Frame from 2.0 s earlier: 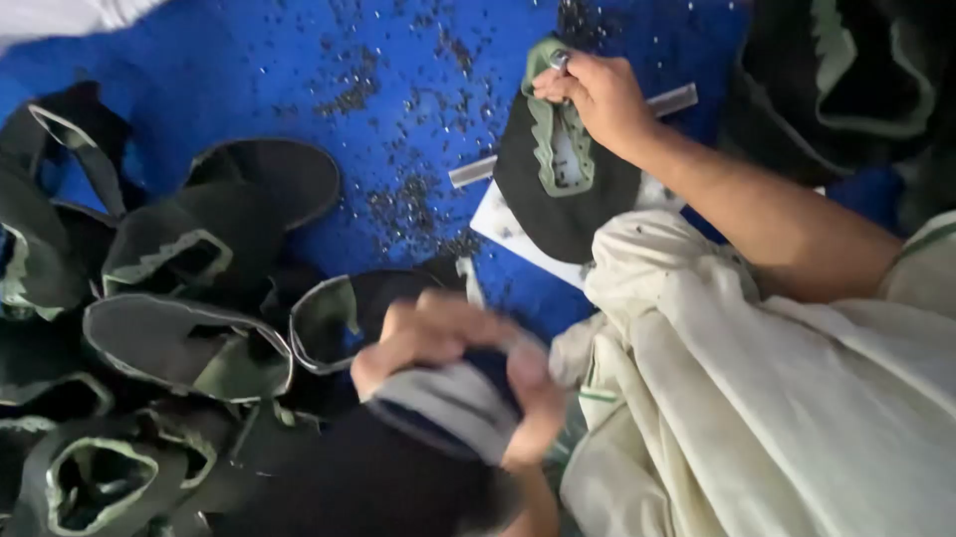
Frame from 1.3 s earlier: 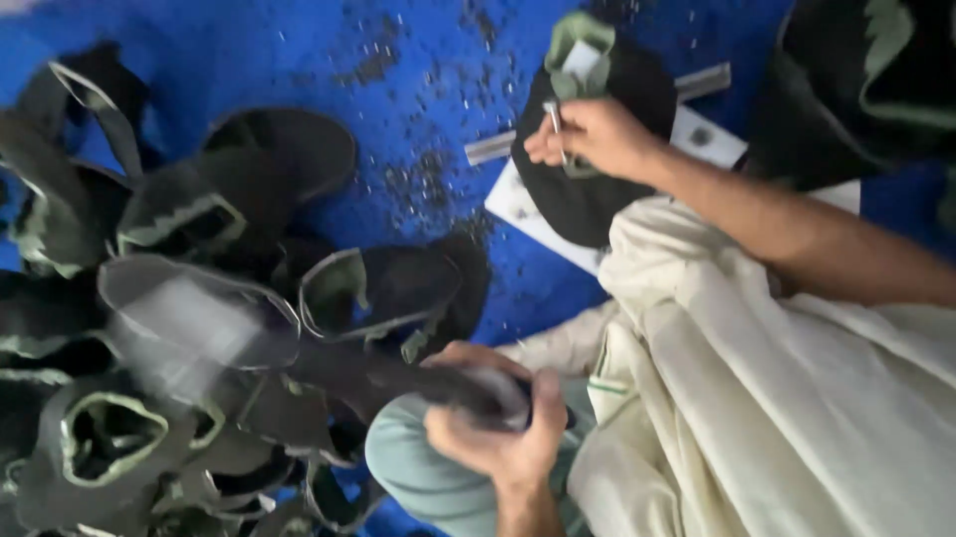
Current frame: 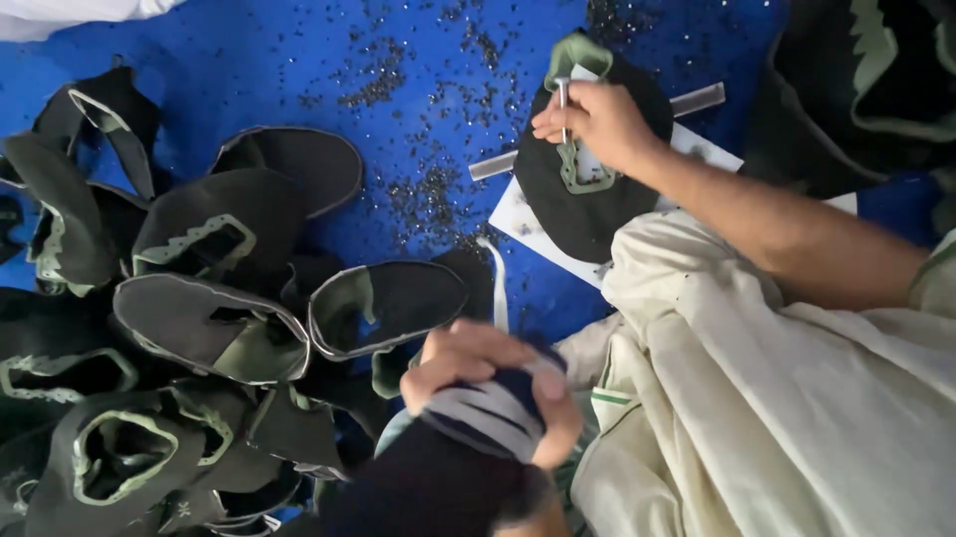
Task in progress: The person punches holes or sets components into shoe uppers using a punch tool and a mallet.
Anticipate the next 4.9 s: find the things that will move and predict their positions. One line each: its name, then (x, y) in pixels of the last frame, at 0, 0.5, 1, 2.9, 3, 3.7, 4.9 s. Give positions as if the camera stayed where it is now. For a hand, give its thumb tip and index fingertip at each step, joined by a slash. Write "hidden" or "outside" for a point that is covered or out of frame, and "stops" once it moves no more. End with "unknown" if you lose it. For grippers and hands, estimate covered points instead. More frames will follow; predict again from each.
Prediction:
flat metal bar mallet with cloth-wrapped handle: (418, 477) (351, 347) (496, 217) (564, 364) (564, 364) (564, 364) (561, 318)
slim metal hole punch: (563, 107) (567, 76) (575, 53) hidden outside (610, 58) (587, 139)
black shoe upper with green trim: (881, 82) (881, 82) (881, 82) hidden outside (571, 68) (593, 167)
left hand: (547, 365)/(479, 364) (546, 335)/(495, 333) (560, 287)/(535, 275) (444, 282)/(450, 259) (491, 265)/(451, 228) (507, 156)/(524, 132) (593, 387)/(542, 322)
right hand: (551, 112)/(548, 119) (559, 72)/(551, 80) (570, 51)/(556, 62) unknown

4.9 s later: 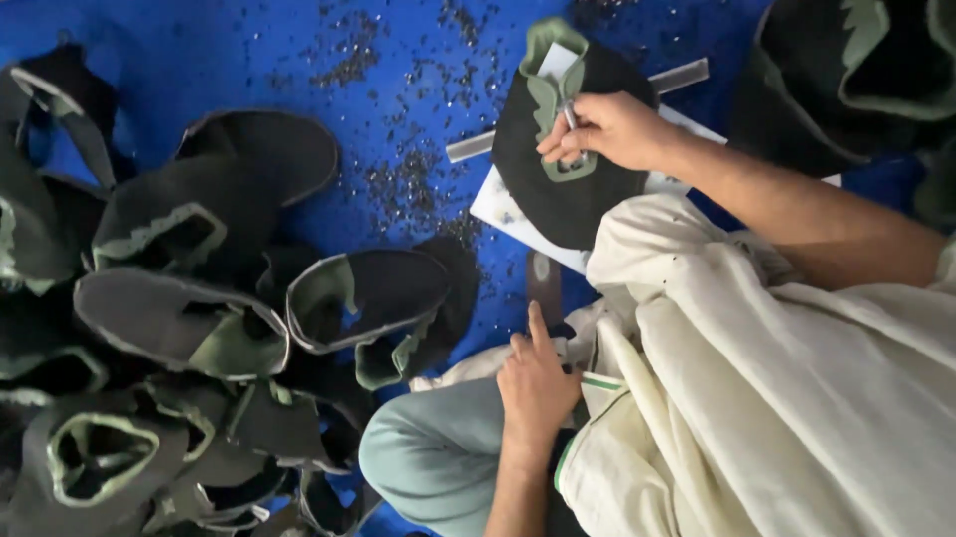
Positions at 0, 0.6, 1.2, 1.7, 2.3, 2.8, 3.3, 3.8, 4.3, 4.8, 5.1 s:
flat metal bar mallet with cloth-wrapped handle: (545, 306) (352, 506) (367, 315) (532, 215) (545, 195) (550, 165) (432, 429) (442, 273) (526, 219) (464, 377) (402, 255)
slim metal hole punch: (571, 119) (566, 156) (576, 99) (594, 88) (585, 87) (570, 73) (555, 58) (538, 119) (538, 128) (538, 137) (538, 63)
left hand: (578, 373)/(526, 308) (520, 428)/(453, 367) (533, 345)/(486, 337) (582, 288)/(549, 267) (585, 272)/(552, 259) (579, 250)/(542, 245) (539, 262)/(525, 257) (548, 322)/(504, 323) (562, 289)/(530, 289) (542, 304)/(516, 304) (533, 313)/(488, 314)
right hand: (564, 140)/(560, 143) (570, 164)/(550, 161) (570, 94)/(562, 103) (576, 91)/(569, 103) (571, 99)/(570, 98) (558, 100)/(548, 84) (559, 63)/(550, 67) (535, 109)/(531, 112) (552, 162)/(546, 161) (531, 138)/(524, 137) (536, 63)/(524, 75)

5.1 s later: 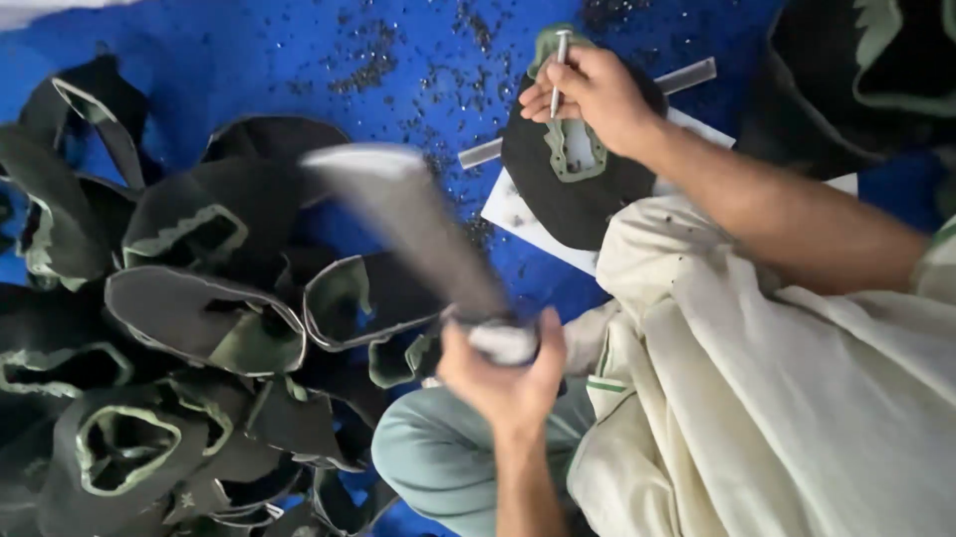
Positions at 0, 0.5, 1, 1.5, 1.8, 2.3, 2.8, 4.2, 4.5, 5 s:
flat metal bar mallet with cloth-wrapped handle: (426, 254) (494, 216) (535, 198) (511, 183) (532, 322) (566, 357) stops
slim metal hole punch: (559, 72) (560, 99) (556, 93) (541, 101) (660, 11) (641, 68) hidden hidden (658, 122) (696, 96)
black shoe upper with green trim: (578, 152) (578, 152) (578, 152) (578, 152) (578, 152) (639, 130) hidden hidden hidden hidden
black shoe upper with green trim: (874, 75) (874, 75) (874, 75) (874, 75) (874, 75) (874, 75) (874, 75) (574, 139) (578, 162) (594, 156)
left hand: (552, 313)/(507, 314) (560, 281)/(530, 275) (574, 270)/(541, 261) (565, 243)/(525, 231) (567, 385)/(518, 367) (538, 150)/(502, 138) (471, 276)/(471, 258) (573, 273)/(596, 229) (541, 242)/(525, 220) (545, 193)/(474, 158)
right hand: (557, 72)/(544, 84) (546, 100)/(536, 105) (555, 112)/(540, 93) (541, 98)/(529, 91) outside/(644, 7) (634, 60)/(625, 50) outside (661, 216)/(617, 186) (660, 126)/(635, 122) (710, 100)/(693, 77)

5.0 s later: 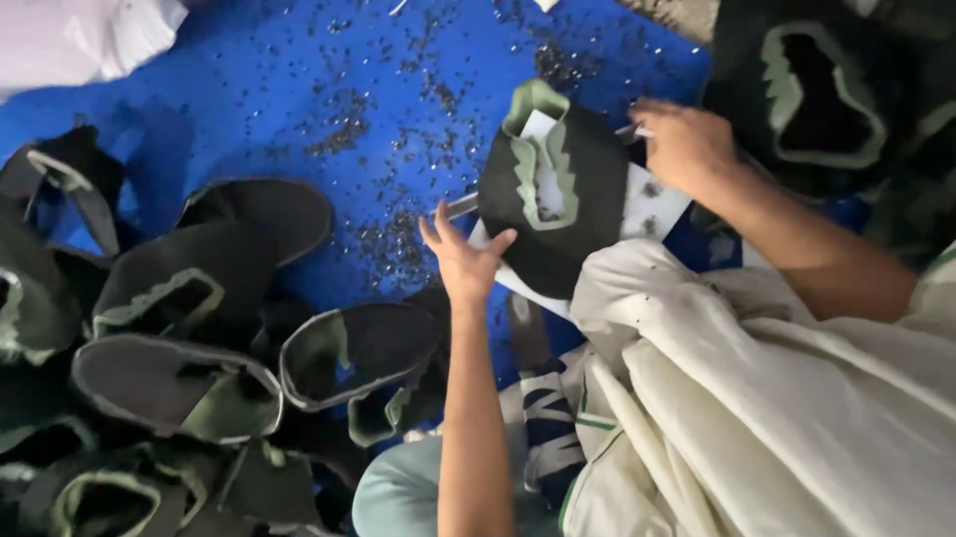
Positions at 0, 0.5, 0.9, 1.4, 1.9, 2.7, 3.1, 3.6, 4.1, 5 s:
flat metal bar mallet with cloth-wrapped handle: (544, 388) (544, 388) (536, 337) (525, 370) (490, 333) (418, 532) (514, 252) (537, 231) (523, 222) (479, 266)
slim metal hole punch: (639, 133) (673, 102) (564, 169) (554, 182) (556, 208) (556, 158) (563, 147) (554, 148) (544, 149) (586, 70)
left hand: (510, 228)/(439, 199) (511, 252)/(472, 228) (568, 371)/(518, 330) (573, 426)/(503, 363) (559, 331)/(529, 327) (562, 455)/(490, 423) (566, 319)/(532, 311) (569, 307)/(535, 300) (563, 288)/(526, 275) (549, 330)/(510, 326)
right hand: (652, 136)/(635, 116) (642, 115)/(639, 122) (556, 178)/(553, 176) (553, 196)/(539, 189) (555, 211)/(536, 199) (549, 162)/(544, 168) (557, 143)/(548, 154) (553, 162)/(545, 148) (538, 153)/(525, 147) (591, 49)/(576, 67)

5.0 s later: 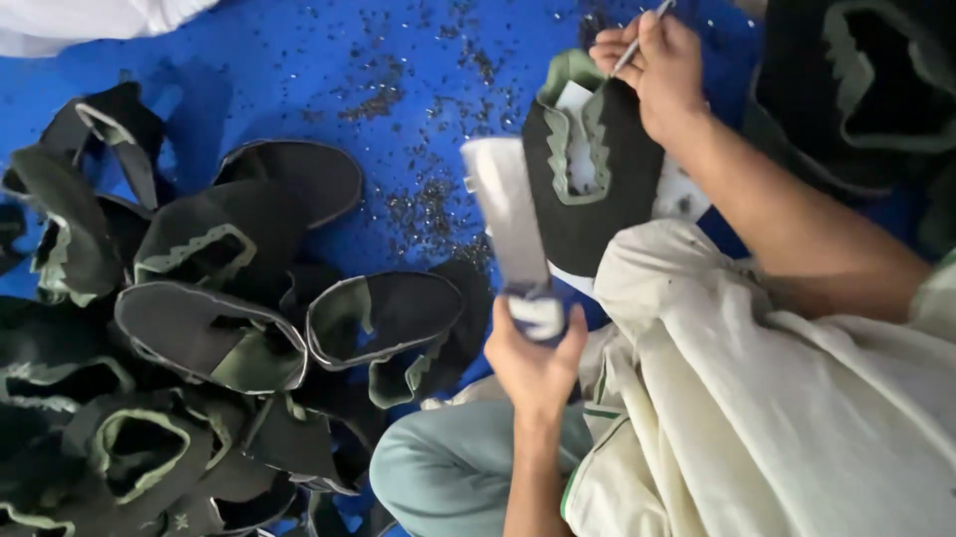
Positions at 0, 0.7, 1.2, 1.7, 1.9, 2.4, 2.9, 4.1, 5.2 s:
flat metal bar mallet with cloth-wrapped handle: (512, 236) (539, 231) (541, 229) (484, 340) (511, 222) (540, 206) (469, 433) (535, 339) (570, 376)
slim metal hole punch: (639, 39) (587, 119) (554, 170) (551, 135) (564, 102) (555, 116) (552, 93) (674, 35) (924, 48)
black shoe upper with green trim: (866, 87) (866, 87) (866, 87) (866, 87) (866, 87) (866, 87) (866, 87) (866, 87) outside
left hand: (579, 304)/(540, 298) (580, 302)/(552, 294) (564, 291)/(544, 293) (559, 286)/(531, 290) (557, 281)/(529, 274) (568, 270)/(541, 272) (548, 281)/(526, 273) (566, 393)/(517, 392) (470, 287)/(464, 271)
right hand: (647, 17)/(629, 36) (559, 181)/(553, 170) (562, 170)/(539, 158) (550, 142)/(537, 142) (559, 97)/(555, 109) (546, 127)/(542, 125) (544, 107)/(542, 102) (694, 21)/(669, 42) (860, 57)/outside

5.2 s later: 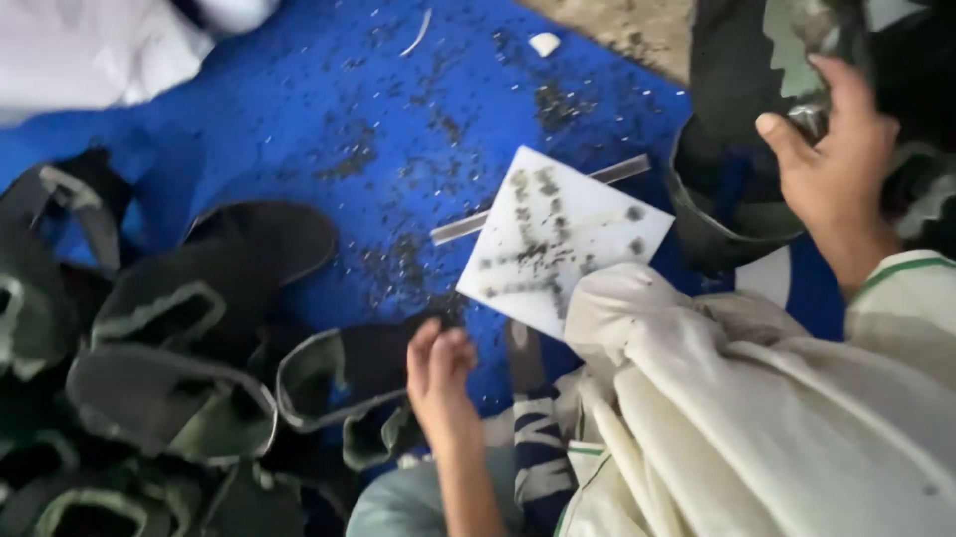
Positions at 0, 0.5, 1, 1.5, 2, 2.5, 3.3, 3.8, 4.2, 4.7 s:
flat metal bar mallet with cloth-wrapped handle: (535, 418) (535, 418) (535, 418) (535, 418) (535, 418) (534, 367) (534, 277) (396, 482) (526, 256) (485, 440)
slim metal hole punch: (807, 119) (642, 252) (607, 254) (583, 256) (579, 184) (550, 205) (548, 187) (547, 175) (558, 170) (542, 186)
black shoe upper with green trim: (769, 82) (564, 300) (529, 164) (543, 220) (539, 214) (548, 211) stops
left hand: (442, 340)/(436, 326) (520, 310)/(517, 301) (477, 232)/(500, 202) (554, 315)/(548, 269) (564, 343)/(560, 295) (571, 427)/(511, 363) (563, 349)/(534, 343) (543, 408)/(472, 398) (567, 335)/(537, 319) (550, 339)/(530, 329)
right hand: (760, 127)/(797, 78) (644, 264)/(596, 245) (589, 148)/(541, 121) (608, 263)/(582, 238) (567, 203)/(577, 210) (545, 213)/(539, 215) (556, 236)/(541, 233) (541, 188)/(539, 194) (551, 175)/(546, 178) (540, 188)/(535, 192)

